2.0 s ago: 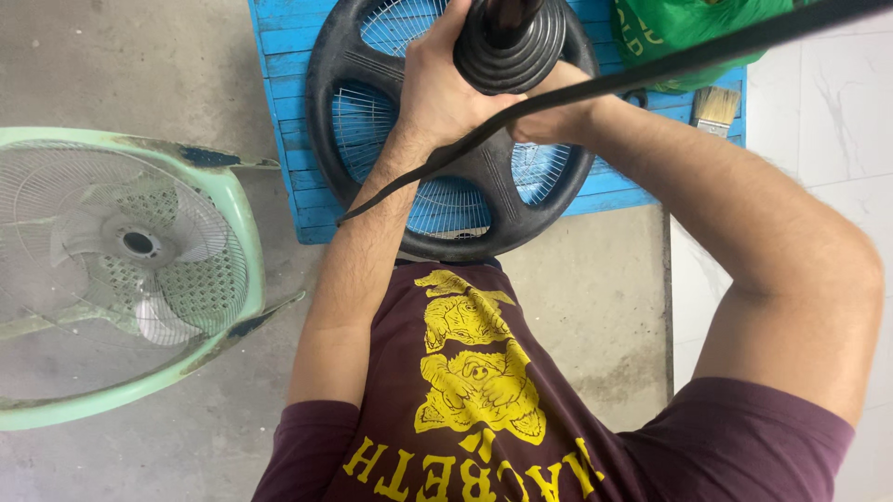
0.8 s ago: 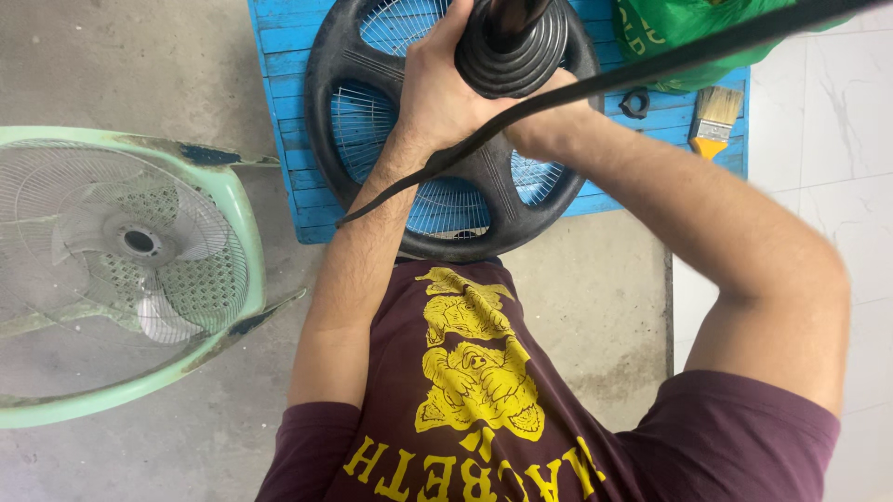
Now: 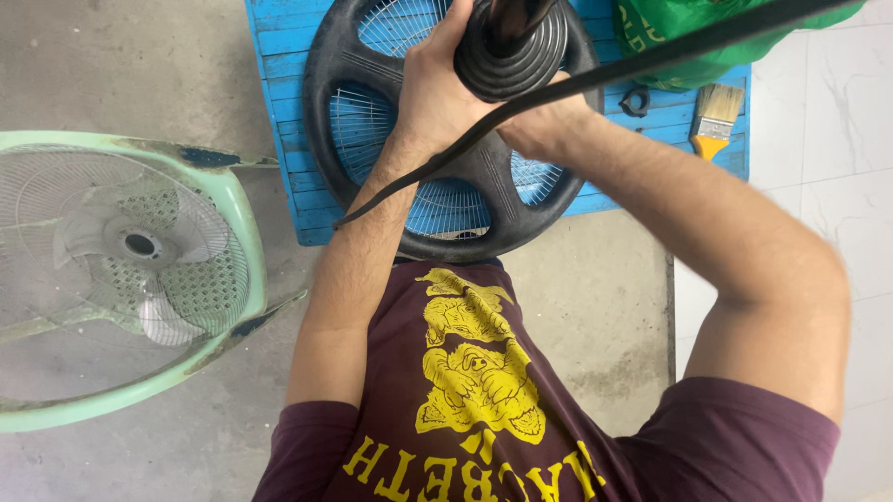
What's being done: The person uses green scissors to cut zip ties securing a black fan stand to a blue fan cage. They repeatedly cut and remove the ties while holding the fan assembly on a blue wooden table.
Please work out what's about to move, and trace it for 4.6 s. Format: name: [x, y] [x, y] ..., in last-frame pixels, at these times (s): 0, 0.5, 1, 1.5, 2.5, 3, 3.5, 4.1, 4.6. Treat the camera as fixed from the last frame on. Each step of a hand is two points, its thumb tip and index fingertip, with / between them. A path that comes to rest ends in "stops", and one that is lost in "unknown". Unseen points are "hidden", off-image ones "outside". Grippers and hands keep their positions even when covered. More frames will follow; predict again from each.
left hand: [534, 88]/outside [518, 92]/[494, 7] [532, 92]/[493, 0] [533, 89]/outside [527, 90]/outside [530, 89]/outside [530, 90]/outside [532, 89]/[498, 4] [530, 89]/[497, 6]
right hand: [511, 119]/[508, 113] [505, 114]/[507, 108] [511, 104]/[509, 94] [501, 95]/[510, 88] [534, 102]/[543, 109] [520, 110]/[535, 115] [519, 114]/[521, 105] [512, 122]/[532, 120] [522, 124]/[529, 120]

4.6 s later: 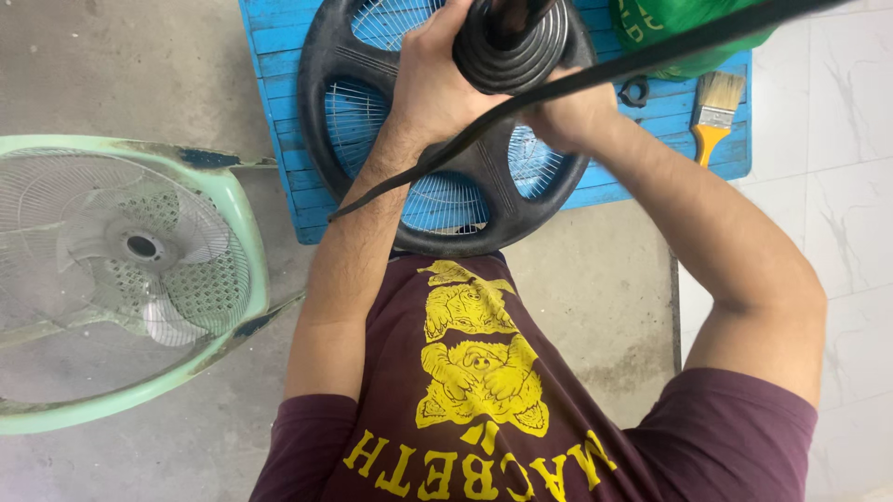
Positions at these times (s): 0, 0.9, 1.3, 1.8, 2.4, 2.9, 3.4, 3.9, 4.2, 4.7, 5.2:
left hand: [532, 84]/outside [520, 92]/outside [510, 95]/[494, 11] [525, 94]/[495, 11] [523, 94]/[498, 19] [535, 88]/[505, 10] [534, 89]/[502, 13] [521, 102]/[499, 20] [521, 107]/[500, 10] [515, 101]/[499, 28] [530, 89]/[501, 3]
right hand: [523, 119]/[529, 115] [515, 122]/[523, 118] [528, 100]/[540, 104] [507, 123]/[524, 121] [519, 113]/[517, 109] [500, 105]/[504, 89] [514, 118]/[502, 99] [493, 99]/[504, 81] [491, 108]/[497, 106] [526, 110]/[548, 120] [477, 95]/[470, 66]

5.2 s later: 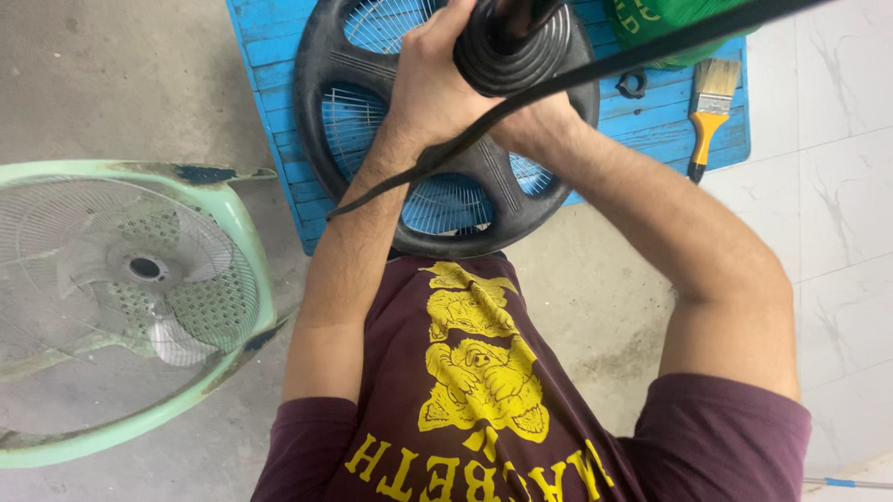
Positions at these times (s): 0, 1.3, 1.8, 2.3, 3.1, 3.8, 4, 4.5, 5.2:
green-handled scissors: hidden [574, 95] [592, 84] [598, 71] [486, 19] [457, 18] hidden hidden hidden
black ribbed fan stand collar: [512, 49] [497, 44] [443, 40] [387, 37] [403, 52] [416, 64] [421, 62] [419, 54] [421, 55]
left hand: [532, 78]/outside [509, 91]/[485, 24] unknown
right hand: [476, 85]/[467, 56] [578, 104]/[592, 94] [593, 94]/[607, 85] [606, 77]/[610, 63] [501, 15]/[494, 6] [456, 13]/outside [456, 9]/outside [458, 5]/outside outside

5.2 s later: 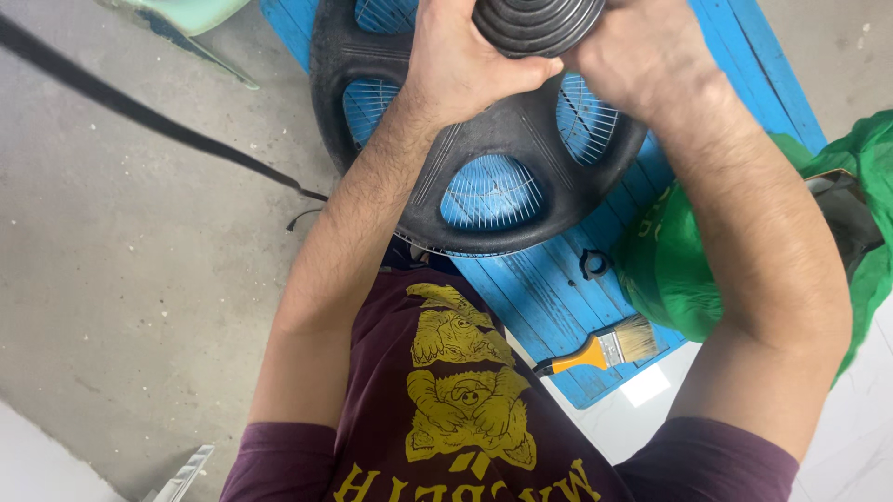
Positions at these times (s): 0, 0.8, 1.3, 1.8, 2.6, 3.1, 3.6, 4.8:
left hand: [549, 66]/[526, 4] [542, 64]/[522, 4] [547, 75]/[531, 2] [544, 80]/outside [549, 77]/outside [551, 82]/outside [550, 85]/outside [520, 102]/outside
right hand: [588, 52]/[591, 49] [563, 53]/[567, 40] [554, 57]/[557, 39] [548, 48]/[555, 25] [575, 69]/[599, 52] [579, 68]/[586, 60] [579, 77]/[575, 62] [562, 60]/[575, 60]

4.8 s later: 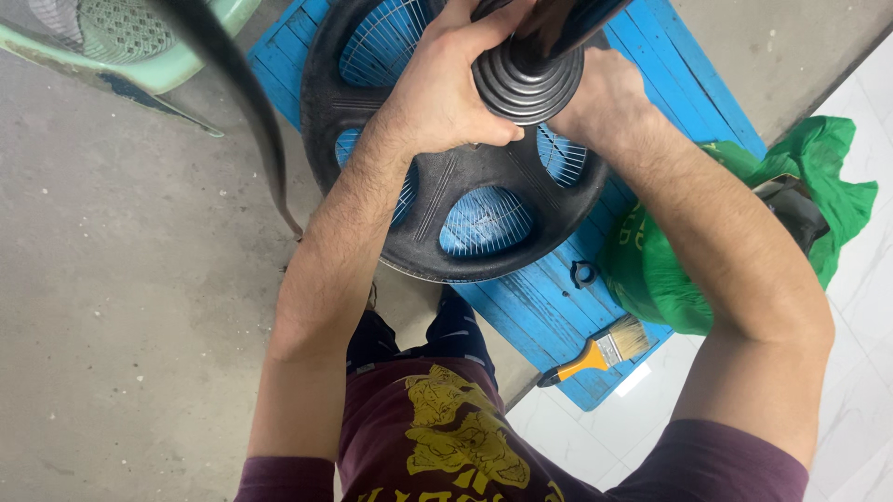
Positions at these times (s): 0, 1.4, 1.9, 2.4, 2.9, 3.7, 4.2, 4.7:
right hand: [543, 93]/[554, 93] [523, 103]/[525, 69] [556, 114]/[560, 85] [538, 125]/[535, 114] [505, 110]/[503, 81] [539, 158]/[541, 104] [513, 95]/[536, 57] [557, 133]/[545, 113]

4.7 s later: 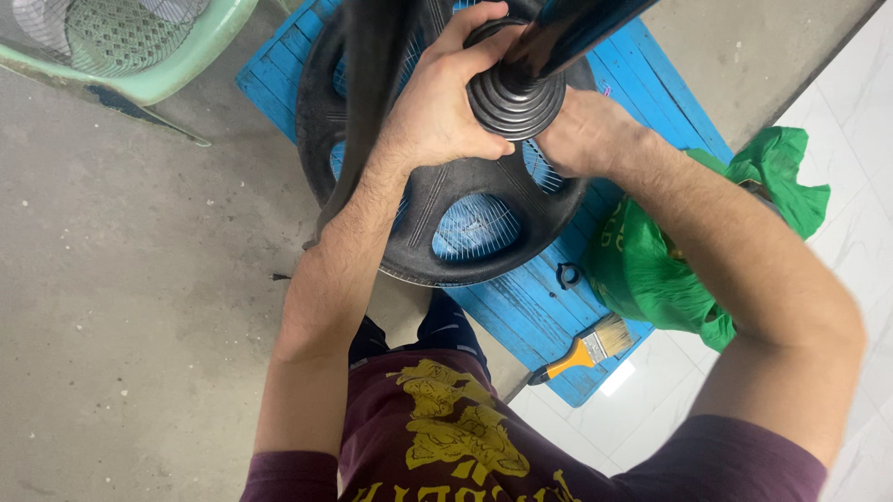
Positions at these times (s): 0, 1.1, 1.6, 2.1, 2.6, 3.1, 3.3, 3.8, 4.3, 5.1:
black ribbed fan stand collar: [516, 93] [514, 93] [519, 93] [519, 97] [518, 97] [519, 97] [520, 98] [521, 98] [530, 103] [536, 108]
left hand: [504, 148]/[521, 30] [506, 150]/[523, 33] [509, 148]/[525, 28] [505, 150]/[525, 30] [507, 151]/[528, 31] [508, 153]/[532, 30] [506, 151]/[533, 31] [508, 150]/[531, 29] [510, 146]/[542, 41] [521, 155]/[548, 36]
right hand: [542, 140]/[530, 120] [522, 104]/[542, 65] [546, 128]/[541, 119] [559, 130]/[556, 127] [566, 119]/[568, 110] [543, 106]/[540, 99] [513, 120]/[507, 108] [531, 127]/[524, 102] [518, 112]/[499, 86] [515, 106]/[513, 92]

